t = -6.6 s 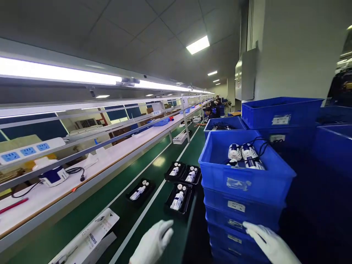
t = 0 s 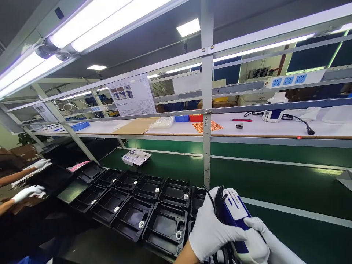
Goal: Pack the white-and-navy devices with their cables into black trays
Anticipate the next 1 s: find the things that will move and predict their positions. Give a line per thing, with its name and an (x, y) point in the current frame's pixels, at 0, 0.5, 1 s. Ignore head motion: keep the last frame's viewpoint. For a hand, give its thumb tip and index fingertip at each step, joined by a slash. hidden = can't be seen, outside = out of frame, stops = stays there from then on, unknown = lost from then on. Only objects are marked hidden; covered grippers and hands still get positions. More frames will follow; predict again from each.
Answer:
white-and-navy device: (242, 226) (244, 219) (210, 205)
coiled black power cable: (218, 209) (174, 234) (165, 182)
left hand: (245, 230)/(224, 191) (180, 219)/(185, 233) (171, 177)/(176, 177)
right hand: (238, 218)/(234, 223) (250, 222)/(240, 213) (219, 213)/(206, 198)

